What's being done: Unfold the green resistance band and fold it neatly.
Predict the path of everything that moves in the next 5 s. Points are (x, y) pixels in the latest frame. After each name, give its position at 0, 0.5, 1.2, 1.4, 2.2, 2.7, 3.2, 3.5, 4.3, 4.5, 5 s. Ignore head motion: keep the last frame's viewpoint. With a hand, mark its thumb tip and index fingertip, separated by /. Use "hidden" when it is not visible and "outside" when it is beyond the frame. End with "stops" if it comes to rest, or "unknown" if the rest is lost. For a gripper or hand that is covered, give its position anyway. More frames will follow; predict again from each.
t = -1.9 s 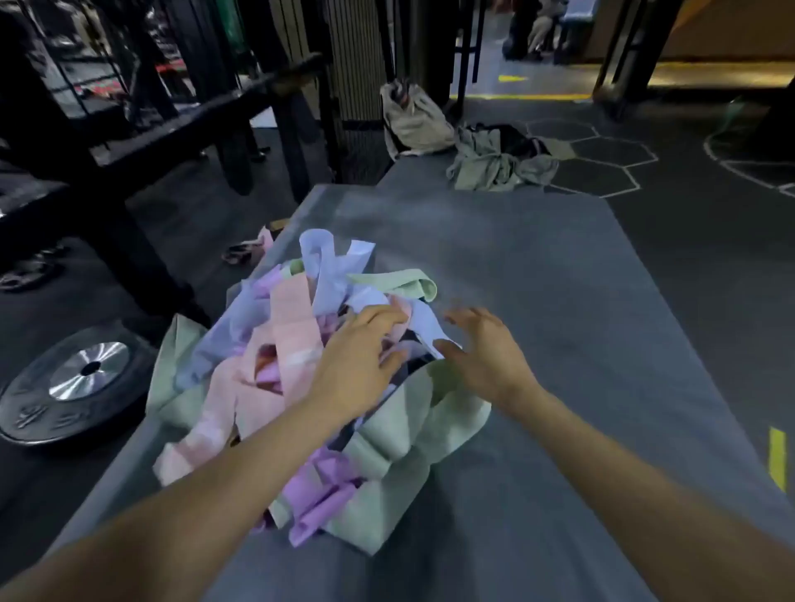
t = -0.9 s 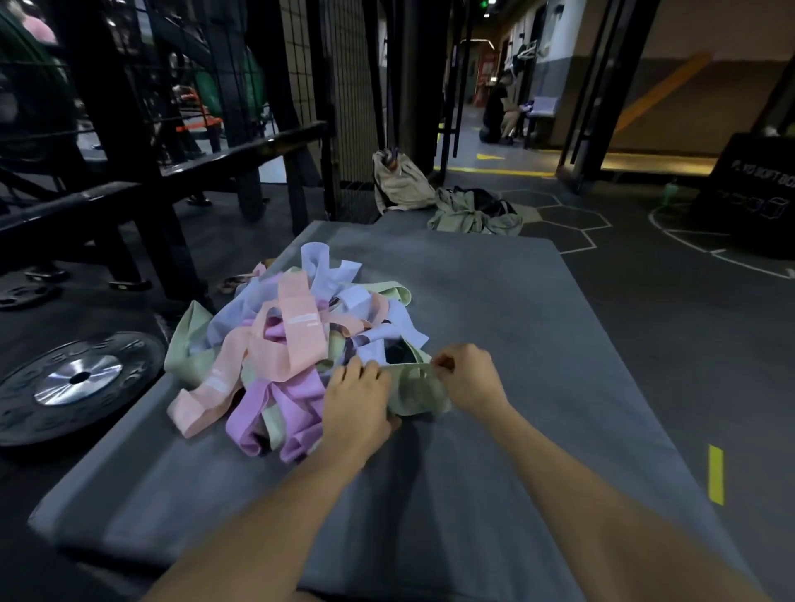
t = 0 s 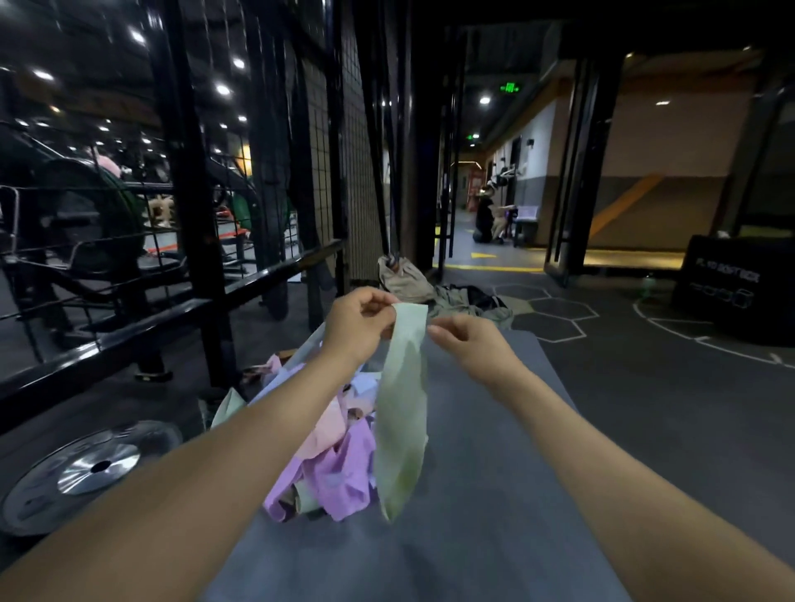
green resistance band: (402, 403) (463, 428) (477, 410) (502, 413) (513, 414) (512, 409) (489, 433) stops
green resistance band: (416, 439) (416, 439) (416, 439) (416, 439) (416, 439) (416, 439) (416, 439) (410, 436) (418, 396) (427, 397) (442, 409)
left hand: (393, 310)/(398, 305) (424, 332)/(434, 337) (391, 363)/(397, 363) (406, 382)/(414, 388) (426, 415)/(423, 413) (438, 410)/(437, 404) (385, 431)/(389, 423) (370, 433)/(371, 428) (396, 376)/(393, 372) (414, 366)/(413, 361) (432, 370)/(432, 362)
right hand: (428, 327)/(423, 327) (436, 350)/(440, 362) (536, 475)/(543, 473) (562, 448)/(568, 445) (584, 431)/(580, 427) (575, 428)/(579, 420) (454, 440)/(452, 436) (415, 440)/(428, 438) (416, 369)/(417, 374) (429, 368)/(434, 368) (455, 361)/(457, 370)

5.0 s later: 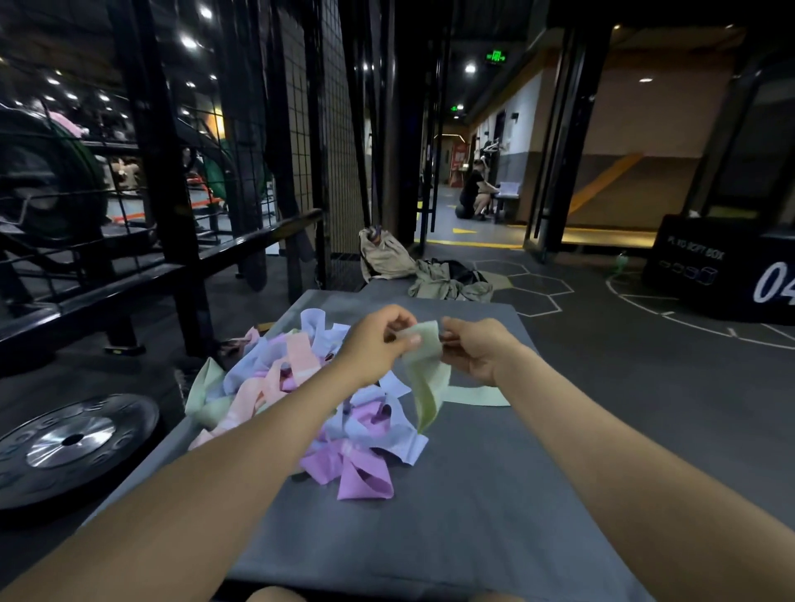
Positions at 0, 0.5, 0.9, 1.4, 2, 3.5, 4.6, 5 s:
green resistance band: (426, 372) (432, 404) (431, 384) (436, 389) (469, 379) (476, 394) (445, 389) (445, 389)
left hand: (417, 335)/(417, 326) (398, 306)/(414, 329) (412, 317)/(416, 316) (423, 317)/(415, 322) (401, 341)/(400, 344) (435, 383)/(424, 365) (355, 346)/(358, 335) (350, 337)/(351, 334)
right hand: (439, 326)/(441, 335) (411, 326)/(423, 326) (417, 327)/(431, 332) (427, 391)/(425, 377) (551, 414)/(553, 411) (512, 396)/(515, 377) (406, 365)/(406, 354) (377, 348)/(386, 340)

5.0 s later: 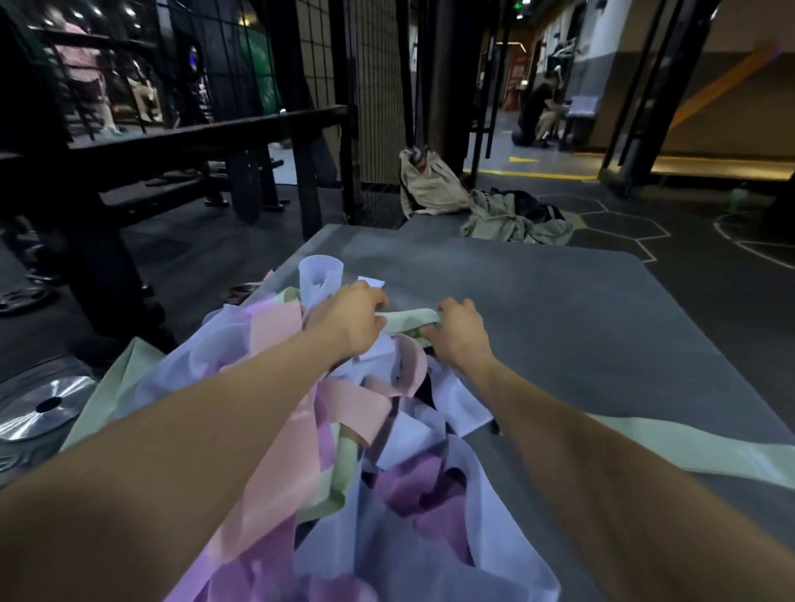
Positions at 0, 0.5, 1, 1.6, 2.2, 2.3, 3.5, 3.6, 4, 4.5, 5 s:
green resistance band: (409, 320) (394, 278) (332, 206) (339, 528) outside outside (450, 444) (454, 462) (445, 509) (474, 518) outside
left hand: (380, 308)/(382, 300) (393, 298)/(384, 271) (331, 150)/(311, 103) (311, 219)/(310, 285) (298, 339)/(267, 415) (337, 315)/(291, 395) (252, 271)/(250, 287) (253, 292)/(260, 300) (248, 324)/(249, 348) (249, 366)/(256, 366) (302, 447)/(297, 426)
right hand: (426, 326)/(442, 310) (410, 268)/(409, 265) (368, 129)/(343, 102) (472, 325)/(454, 272) (563, 390)/(631, 393) (554, 366)/(652, 410) outside outside outside outside outside

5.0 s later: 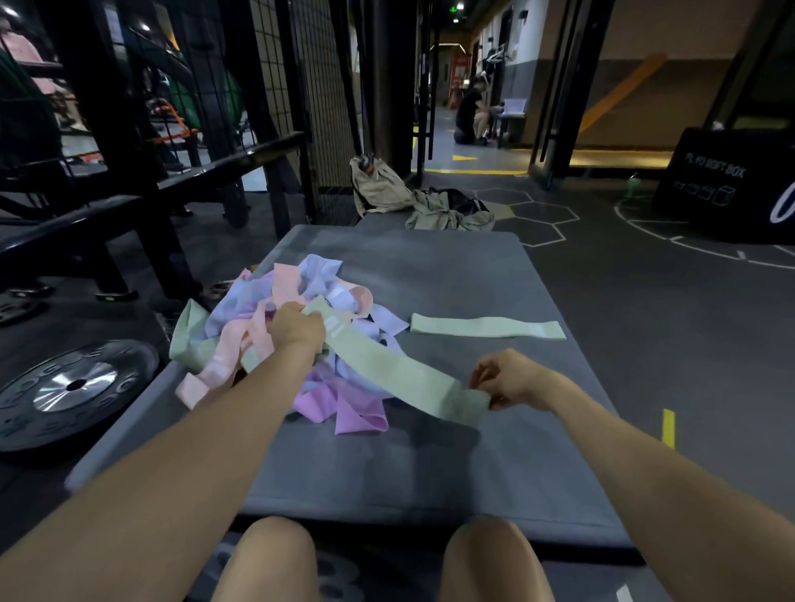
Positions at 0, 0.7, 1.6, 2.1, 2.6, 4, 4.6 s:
green resistance band: (397, 370) (434, 356) (491, 316) (489, 317) (482, 317) (464, 324) (464, 324)
green resistance band: (327, 339) (327, 339) (327, 339) (327, 339) (327, 339) hidden (307, 304)
left hand: (310, 314)/(305, 313) (335, 317)/(343, 323) (409, 313)/(404, 317) (435, 314)/(425, 294) (438, 334)/(437, 316) (294, 361)/(285, 337) (242, 322)/(234, 310)
right hand: (483, 389)/(474, 390) (523, 370)/(517, 367) (559, 321)/(561, 321) (530, 316)/(537, 303) (493, 333)/(492, 312) (326, 352)/(326, 342) (327, 285)/(329, 290)

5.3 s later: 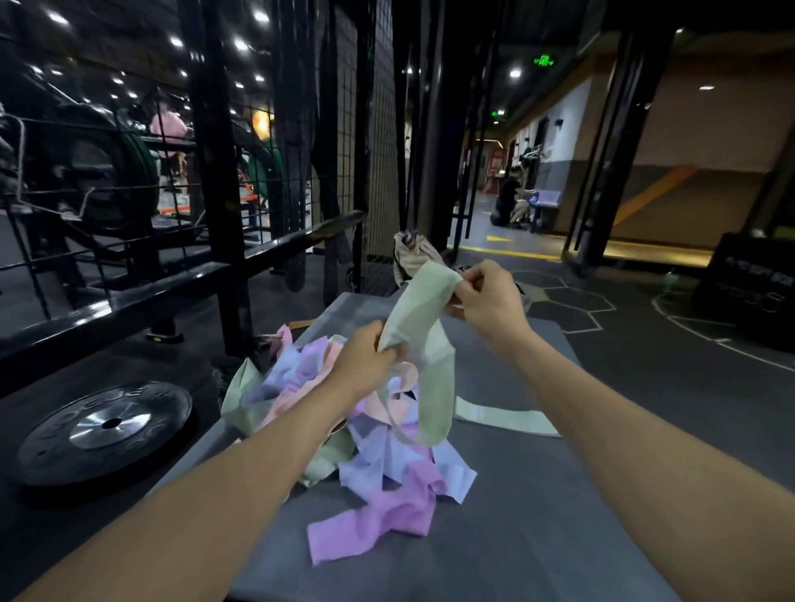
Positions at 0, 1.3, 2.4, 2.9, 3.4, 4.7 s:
green resistance band: (425, 341) (440, 425) (455, 410) (452, 517) (462, 522) (534, 419)
left hand: (408, 340)/(405, 342) (450, 355)/(450, 345) (390, 377)/(397, 376) (366, 468)/(363, 440) (384, 452)/(379, 438) (457, 394)/(462, 389)
right hand: (461, 278)/(463, 285) (461, 343)/(461, 357) (544, 451)/(535, 454) (523, 513)/(524, 518) (547, 540)/(560, 538) (611, 423)/(616, 422)

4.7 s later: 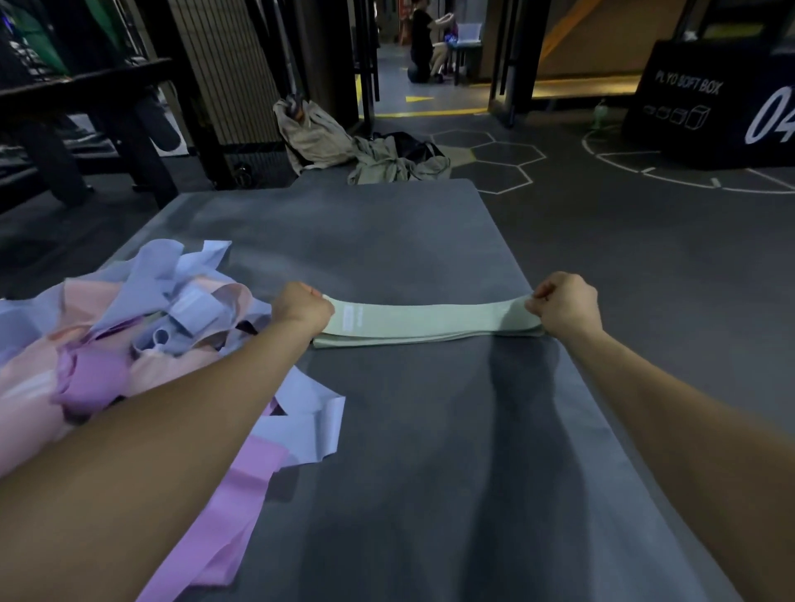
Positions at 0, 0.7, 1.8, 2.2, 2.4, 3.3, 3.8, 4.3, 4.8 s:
green resistance band: (71, 486) (71, 486) (71, 486) (71, 486) (71, 486) outside outside (35, 425) outside
left hand: (318, 310)/(318, 304) (369, 349)/(368, 295) (263, 345)/(269, 314) (12, 402)/(27, 364) outside outside outside outside outside
right hand: (529, 300)/(536, 297) (440, 336)/(446, 292) (315, 335)/(325, 305) (99, 402)/(117, 382) (57, 469)/(67, 445) outside outside outside outside

